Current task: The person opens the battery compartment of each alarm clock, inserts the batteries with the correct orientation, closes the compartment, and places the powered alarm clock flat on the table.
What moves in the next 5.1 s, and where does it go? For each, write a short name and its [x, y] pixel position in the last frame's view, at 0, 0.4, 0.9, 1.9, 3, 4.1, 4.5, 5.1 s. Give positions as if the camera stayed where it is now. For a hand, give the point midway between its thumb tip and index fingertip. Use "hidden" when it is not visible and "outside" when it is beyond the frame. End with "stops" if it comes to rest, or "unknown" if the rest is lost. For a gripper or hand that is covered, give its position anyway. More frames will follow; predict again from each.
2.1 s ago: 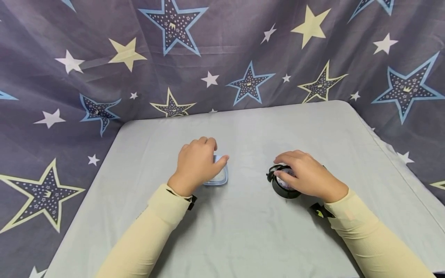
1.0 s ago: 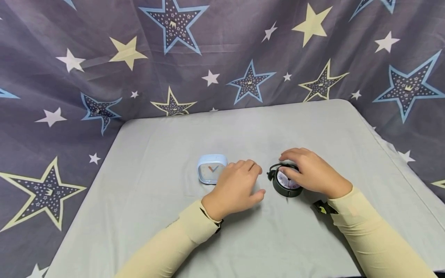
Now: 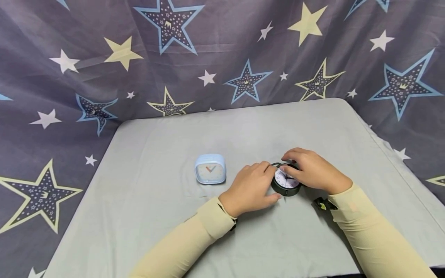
black twin-bell alarm clock with white back: [286, 179] [287, 179] [289, 177] [284, 174] [282, 163] [284, 160] [282, 162] [282, 166]
left hand: [271, 183] [275, 180] [280, 181] [276, 176] [274, 167] [275, 166] [270, 167] [258, 164]
right hand: [276, 163] [278, 161] [284, 158] [287, 156] [281, 159] [281, 156] [281, 157] [278, 163]

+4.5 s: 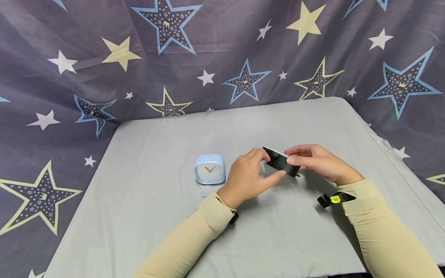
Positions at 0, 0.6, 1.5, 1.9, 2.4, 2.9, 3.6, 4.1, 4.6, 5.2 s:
black twin-bell alarm clock with white back: [281, 161] [281, 166] [279, 171] stops
left hand: [269, 167] [257, 164] [253, 162] [254, 169] [255, 169] [264, 172] stops
right hand: [280, 156] [278, 162] [273, 169] [273, 170] [273, 171] [276, 168] [283, 163] [283, 166] [283, 167] [283, 172]

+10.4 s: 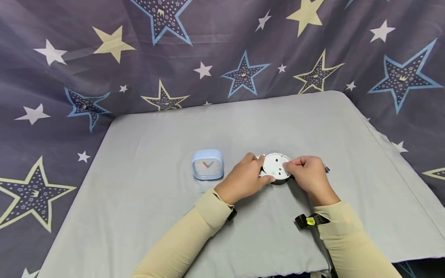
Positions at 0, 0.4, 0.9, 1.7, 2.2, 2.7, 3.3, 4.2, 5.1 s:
white battery cover: hidden hidden hidden [284, 164] [284, 165] [285, 163] [296, 142] [301, 144] [301, 149]
right hand: [280, 166] [279, 167] [276, 167] [276, 165] [278, 165] [279, 162] [292, 144] [297, 146] [296, 149]

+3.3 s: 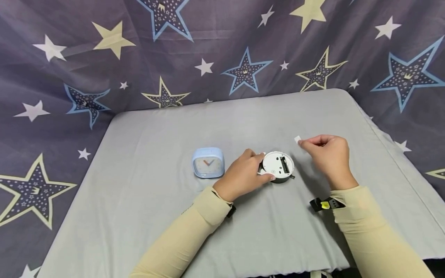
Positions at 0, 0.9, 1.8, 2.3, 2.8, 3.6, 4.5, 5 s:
white battery cover: [298, 141] [304, 143] [305, 148] [305, 151] stops
right hand: [294, 143] [299, 145] [298, 148] [298, 150] [298, 151] [300, 154] [314, 150] [315, 154]

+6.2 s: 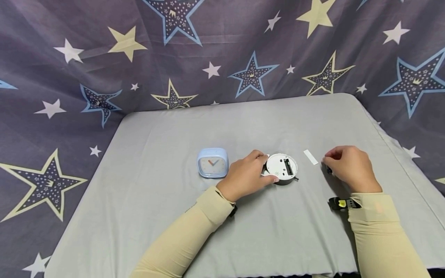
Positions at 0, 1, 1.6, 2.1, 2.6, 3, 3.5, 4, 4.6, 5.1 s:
blue and black AA battery: [327, 167] [316, 154] [307, 147] [305, 146] [311, 144] [306, 145] [299, 153] [295, 156] [292, 159] [290, 158]
right hand: [318, 158] [312, 145] [306, 147] [303, 153] [303, 141] [299, 142] [293, 148] [289, 151] [286, 154] [284, 156]

